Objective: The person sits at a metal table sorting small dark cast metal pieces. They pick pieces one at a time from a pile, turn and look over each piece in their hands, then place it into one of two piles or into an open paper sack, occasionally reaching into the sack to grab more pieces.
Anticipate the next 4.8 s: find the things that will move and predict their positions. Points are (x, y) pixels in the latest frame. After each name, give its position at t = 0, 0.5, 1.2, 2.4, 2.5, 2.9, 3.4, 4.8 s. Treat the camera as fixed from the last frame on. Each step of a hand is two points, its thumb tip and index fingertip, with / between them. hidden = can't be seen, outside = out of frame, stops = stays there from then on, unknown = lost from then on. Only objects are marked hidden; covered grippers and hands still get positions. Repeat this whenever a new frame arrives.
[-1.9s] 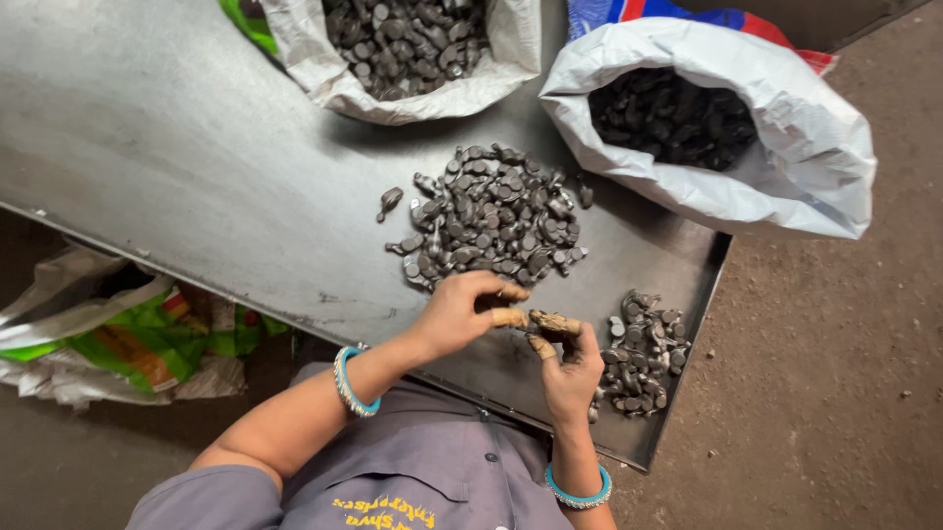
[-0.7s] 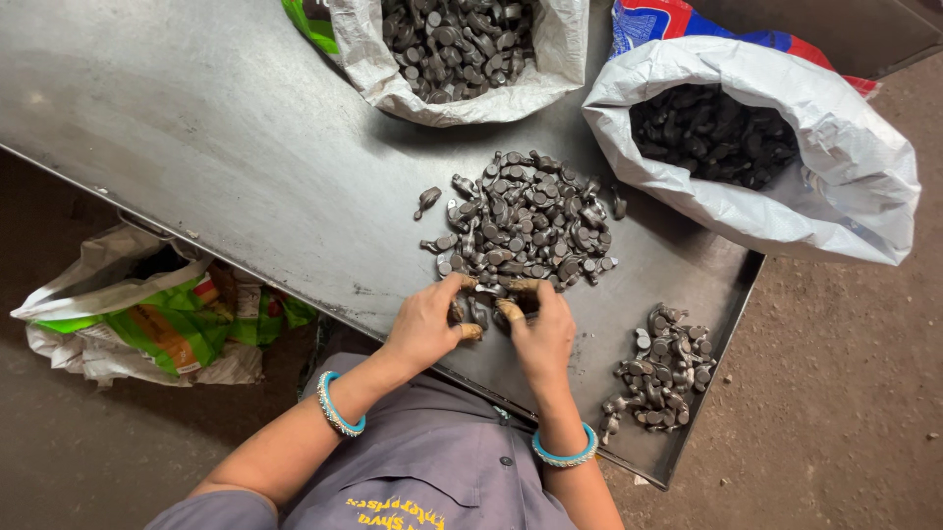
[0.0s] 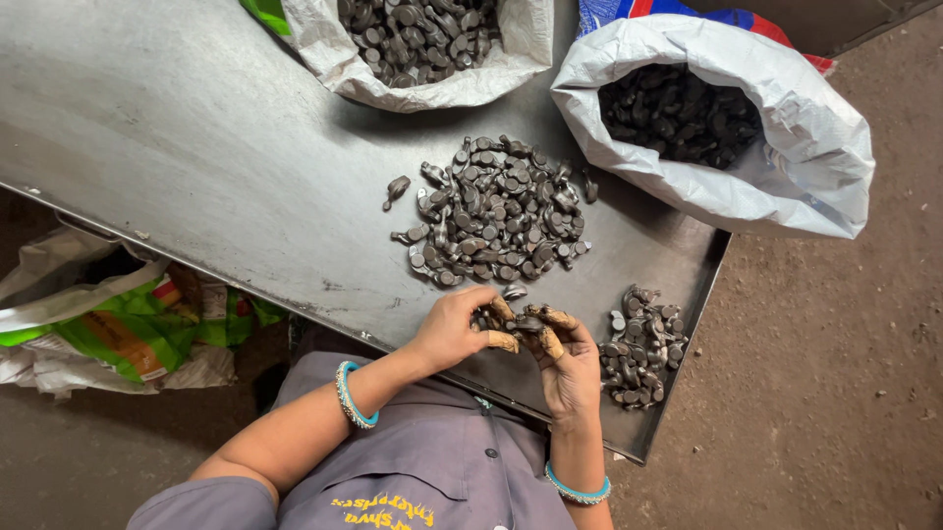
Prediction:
handful of dark metal pieces: (485, 318) (478, 323) (474, 321) (480, 338) (472, 332) (454, 335) (486, 335) (458, 320)
left hand: (514, 344)/(503, 312) (510, 341)/(500, 328) (478, 289)/(487, 293) (481, 302)/(496, 317) (481, 300)/(490, 307) (483, 333)/(483, 323) (512, 320)/(513, 322) (461, 284)/(479, 292)
right hand: (549, 333)/(553, 317) (537, 324)/(534, 321) (529, 333)/(536, 314) (530, 323)/(535, 309) (525, 318)/(528, 295) (531, 323)/(546, 301) (561, 342)/(573, 319) (558, 338)/(549, 309)

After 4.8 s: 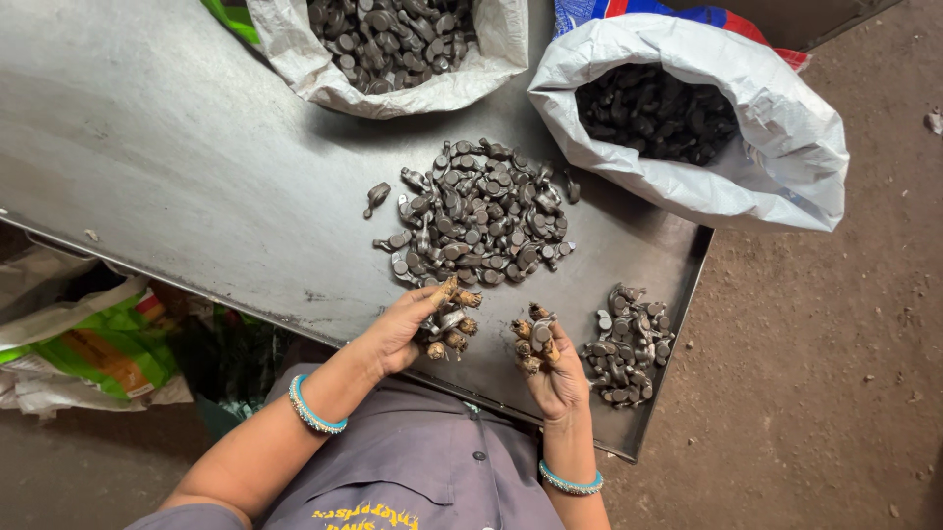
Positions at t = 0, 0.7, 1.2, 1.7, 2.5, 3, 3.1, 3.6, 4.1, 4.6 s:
handful of dark metal pieces: (446, 324) (493, 248) hidden hidden hidden hidden hidden hidden hidden hidden
handful of dark metal pieces: hidden hidden (466, 296) (522, 318) (521, 337) (530, 347) (530, 351) hidden hidden hidden
handful of dark metal pieces: hidden hidden hidden hidden hidden hidden hidden hidden (437, 304) (467, 320)
left hand: (448, 288)/(467, 295) (496, 206)/(512, 213) (628, 71)/(632, 43) (460, 271)/(464, 235) (452, 301)/(423, 242) (468, 314)/(438, 253) (459, 312)/(431, 253) (442, 297)/(426, 262) (450, 321)/(446, 293) (479, 331)/(477, 308)
right hand: (547, 338)/(538, 309) (477, 305)/(487, 279) (460, 311)/(467, 297) (521, 321)/(531, 297) (537, 344)/(535, 321) (543, 350)/(541, 324) (541, 353)/(546, 330) (582, 335)/(598, 323) (490, 339)/(508, 315) (552, 350)/(538, 328)

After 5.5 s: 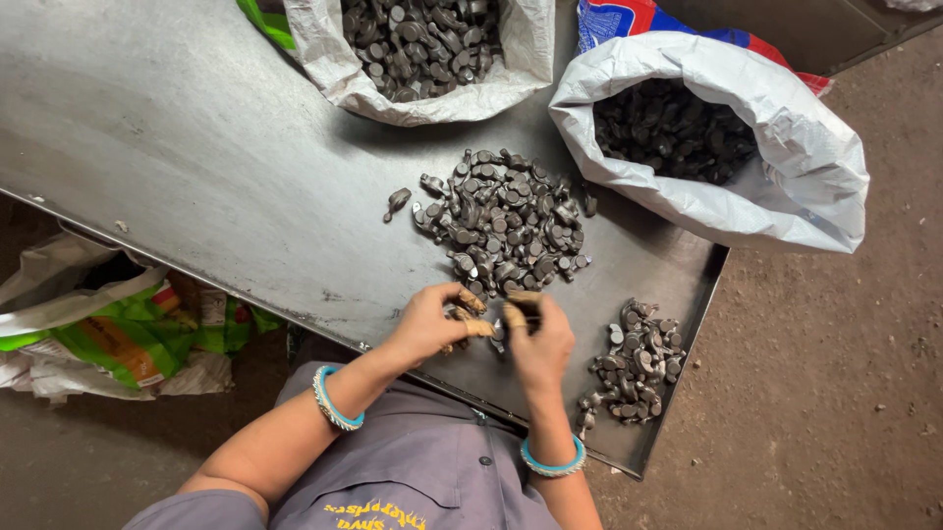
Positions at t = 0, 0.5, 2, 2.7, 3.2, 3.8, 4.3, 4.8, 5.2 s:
handful of dark metal pieces: (460, 315) (479, 324) (454, 308) (445, 297) (423, 303) (453, 317) (472, 318) (491, 331) (471, 324)
small bunch of metal castings: hidden hidden hidden hidden hidden hidden (554, 340) (545, 326) (578, 334)
left hand: (491, 327)/(479, 311) (511, 333)/(502, 322) (475, 303)/(475, 293) (448, 266)/(454, 274) (445, 313)/(449, 286) (477, 324)/(478, 303) (482, 300)/(488, 297) (497, 301)/(502, 304) (481, 299)/(492, 303)
right hand: (508, 307)/(519, 297) (542, 321)/(545, 307) (547, 334)/(537, 321) (499, 332)/(497, 309) (511, 347)/(527, 325) (495, 374)/(518, 347) (569, 346)/(561, 320) (560, 327)/(555, 308) (571, 330)/(580, 313)

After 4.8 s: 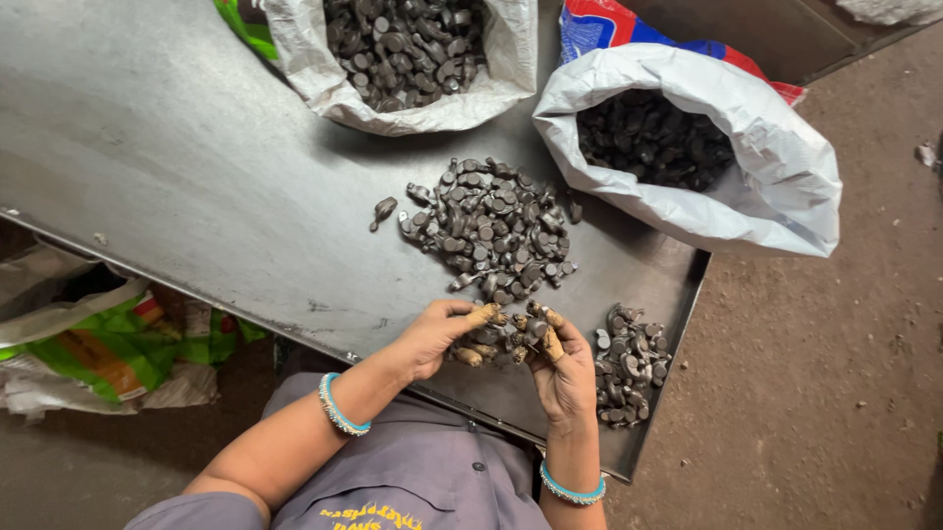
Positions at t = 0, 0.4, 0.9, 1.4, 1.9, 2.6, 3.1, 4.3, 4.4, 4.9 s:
handful of dark metal pieces: (480, 337) (460, 331) hidden hidden hidden hidden hidden hidden hidden hidden
small bunch of metal castings: (533, 331) (566, 339) (623, 334) hidden hidden hidden hidden hidden hidden hidden
handful of dark metal pieces: hidden hidden hidden hidden hidden (464, 317) (467, 335) (460, 309) (454, 315) (430, 281)
left hand: (485, 307)/(490, 310) (470, 305)/(480, 309) (675, 115)/(680, 106) (623, 197)/(618, 155) (477, 339)/(479, 315) (496, 330)/(498, 314) (484, 315)/(483, 327) (458, 275)/(470, 285) (459, 273)/(474, 291) (452, 276)/(446, 262)
right hand: (548, 332)/(544, 313) (559, 335)/(568, 318) (611, 332)/(627, 320) (488, 348)/(492, 318) (512, 340)/(520, 327) (527, 333)/(525, 321) (518, 333)/(512, 336) (514, 338)/(513, 321) (515, 331)/(507, 316) (480, 292)/(502, 266)

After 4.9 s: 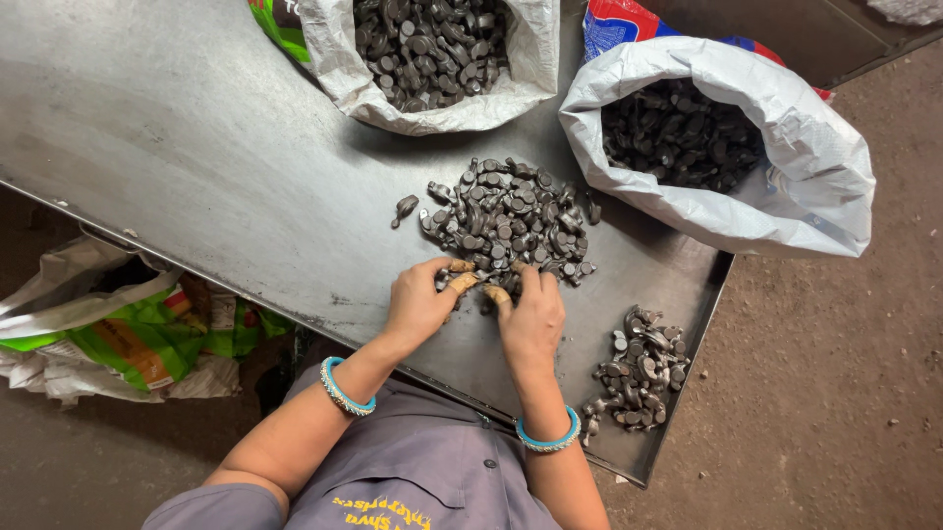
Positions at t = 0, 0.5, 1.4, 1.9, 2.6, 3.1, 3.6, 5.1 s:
handful of dark metal pieces: (448, 280) (476, 306) (461, 304) (472, 326) (478, 329) (462, 313) (489, 334) (477, 326)
left hand: (470, 275)/(464, 262) (501, 305)/(498, 300) (485, 292)/(487, 290) (496, 331)/(499, 319) (489, 287)/(502, 304) (476, 280)/(482, 288) (511, 309)/(509, 320) (496, 294)/(504, 298)
right hand: (497, 292)/(519, 266) (547, 345)/(566, 324) (520, 333)/(530, 302) (531, 345)/(555, 326) (524, 312)/(527, 298) (536, 298)/(536, 288) (549, 319)/(549, 304) (553, 323)/(546, 314)

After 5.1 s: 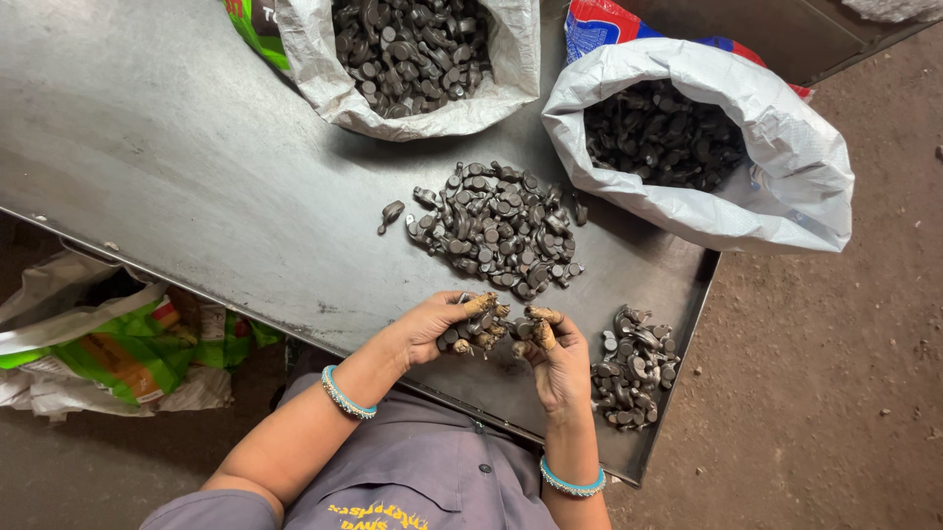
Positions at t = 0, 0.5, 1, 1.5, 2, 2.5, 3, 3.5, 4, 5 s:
handful of dark metal pieces: (469, 330) (499, 288) hidden hidden hidden hidden hidden hidden hidden hidden
handful of dark metal pieces: hidden hidden hidden hidden (497, 341) (480, 320) (486, 331) (463, 299) (491, 333) (449, 289)
left hand: (486, 297)/(495, 300) (505, 248)/(526, 255) (610, 2)/(663, 37) (522, 259)/(530, 249) (494, 295)/(513, 322) (501, 300)/(505, 304) (509, 304)/(520, 312) (479, 265)/(493, 268) (507, 284)/(517, 299) (483, 289)/(468, 244)
right hand: (545, 324)/(538, 315) (527, 302)/(545, 265) (505, 296)/(524, 275) (558, 328)/(543, 312) (531, 336)/(532, 324) (557, 305)/(567, 294) (559, 308)/(556, 300) (564, 313)/(558, 300) (542, 309)/(534, 300) (536, 310)/(537, 289)

